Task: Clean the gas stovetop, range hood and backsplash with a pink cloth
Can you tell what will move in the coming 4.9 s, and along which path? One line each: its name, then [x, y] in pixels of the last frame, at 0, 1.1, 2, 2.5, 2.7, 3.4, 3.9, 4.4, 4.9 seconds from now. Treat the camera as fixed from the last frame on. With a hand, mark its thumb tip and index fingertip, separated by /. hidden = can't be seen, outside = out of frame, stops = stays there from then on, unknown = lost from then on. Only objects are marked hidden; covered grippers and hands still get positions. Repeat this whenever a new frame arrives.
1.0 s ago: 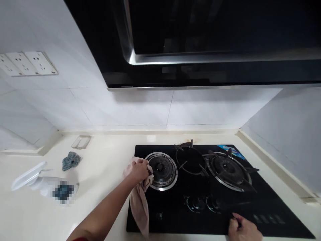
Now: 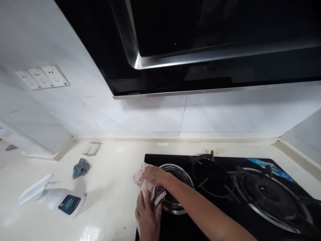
pink cloth: [149, 185] [159, 168] [167, 232] [208, 237] [189, 234] [187, 226] [184, 226] [187, 235] outside
left hand: [153, 204]/[146, 189] [158, 170]/[157, 165] [147, 232]/[149, 221] outside outside outside/[176, 235] outside/[171, 235] outside/[187, 234] [136, 237]/[139, 239]
right hand: [143, 177]/[146, 179] [165, 163]/[168, 162] [189, 221]/[192, 233] [269, 228]/[255, 219] [187, 185]/[184, 180] [182, 183]/[181, 178] [186, 180]/[184, 181] [184, 189]/[182, 180] [168, 219]/[165, 209]

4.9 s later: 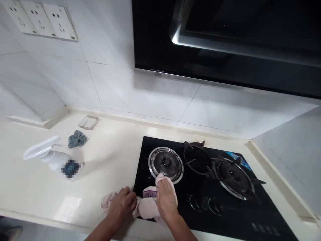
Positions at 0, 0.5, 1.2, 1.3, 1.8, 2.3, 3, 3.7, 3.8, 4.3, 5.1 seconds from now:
pink cloth: [149, 203] [139, 193] [166, 198] [169, 197] [148, 195] [144, 176] [165, 146] [169, 149] [169, 148] [155, 145] [160, 192]
left hand: [132, 199]/[133, 201] [128, 194]/[130, 193] [159, 204]/[156, 196] [164, 210]/[159, 195] [133, 181]/[138, 182] [146, 183]/[145, 172] [171, 149]/[174, 146] [180, 158]/[181, 153] [178, 156]/[179, 151] [164, 148]/[162, 145] [165, 202]/[166, 188]
right hand: [160, 188]/[157, 181] [144, 166]/[146, 156] [176, 172]/[177, 174] [177, 171]/[177, 170] [152, 180]/[152, 180] [149, 154]/[149, 156] [178, 155]/[175, 156] [223, 191]/[216, 189] [220, 186]/[213, 182] [165, 146]/[164, 147] [168, 194]/[164, 183]

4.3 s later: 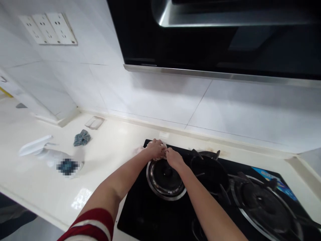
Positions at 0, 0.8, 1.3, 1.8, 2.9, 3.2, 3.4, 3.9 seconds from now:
pink cloth: [156, 150] [150, 218] [176, 207] [172, 205] [145, 239] outside outside outside
left hand: [166, 155]/[165, 151] [159, 220]/[162, 203] [167, 222]/[174, 205] [177, 233]/[180, 224] [132, 214]/[142, 207] [145, 235]/[158, 221] outside/[156, 223] outside/[156, 221]
right hand: [167, 152]/[167, 153] [164, 211]/[161, 197] [191, 170]/[188, 169] [176, 172]/[178, 165] [161, 226]/[167, 212] [173, 233]/[173, 218] [218, 199]/[224, 196] unknown

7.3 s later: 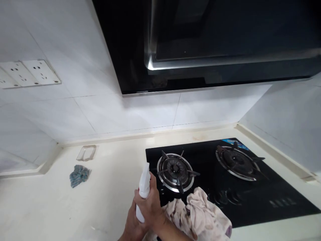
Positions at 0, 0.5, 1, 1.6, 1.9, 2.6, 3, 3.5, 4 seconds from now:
white spray bottle: [143, 193] [136, 188] [173, 174] [233, 154] [235, 150] [245, 144] [242, 154] [252, 152] [266, 156]
left hand: [152, 216]/[142, 191] [146, 205]/[135, 183] [174, 188]/[168, 169] [218, 166]/[210, 156] [223, 162]/[213, 155] [229, 158]/[218, 151] [220, 168]/[212, 159] [226, 170]/[219, 160] [235, 176]/[228, 163]
right hand: [139, 191]/[146, 173] [133, 184]/[137, 170] [166, 156]/[173, 148] [208, 143]/[209, 137] [208, 141]/[209, 137] [213, 136]/[214, 134] [211, 142]/[212, 140] [216, 143]/[218, 141] [225, 146]/[227, 145]

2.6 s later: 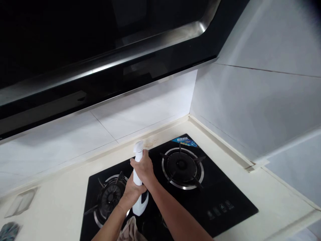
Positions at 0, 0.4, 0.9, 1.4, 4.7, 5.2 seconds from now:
pink cloth: [131, 232] [131, 232] [131, 232] [131, 232] [133, 238] [207, 197]
white spray bottle: [139, 178] [133, 194] [136, 194] [143, 199] outside outside
left hand: [148, 185]/[143, 174] [140, 199]/[137, 187] [145, 202]/[142, 187] [152, 208]/[151, 188] unknown
right hand: [133, 159]/[139, 153] [124, 172]/[130, 165] [130, 172]/[134, 166] [139, 172]/[145, 169] outside [198, 212]/[200, 189]

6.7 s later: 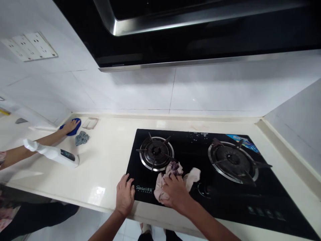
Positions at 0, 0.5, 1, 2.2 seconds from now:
pink cloth: [172, 181] [134, 181] [207, 208] [120, 201]
left hand: [132, 186]/[134, 180] [112, 187]/[110, 177] [126, 186]/[126, 177] [103, 189]/[105, 184]
right hand: [163, 200]/[163, 188] [119, 196]/[119, 180] [213, 225]/[211, 209] [109, 212]/[112, 202]

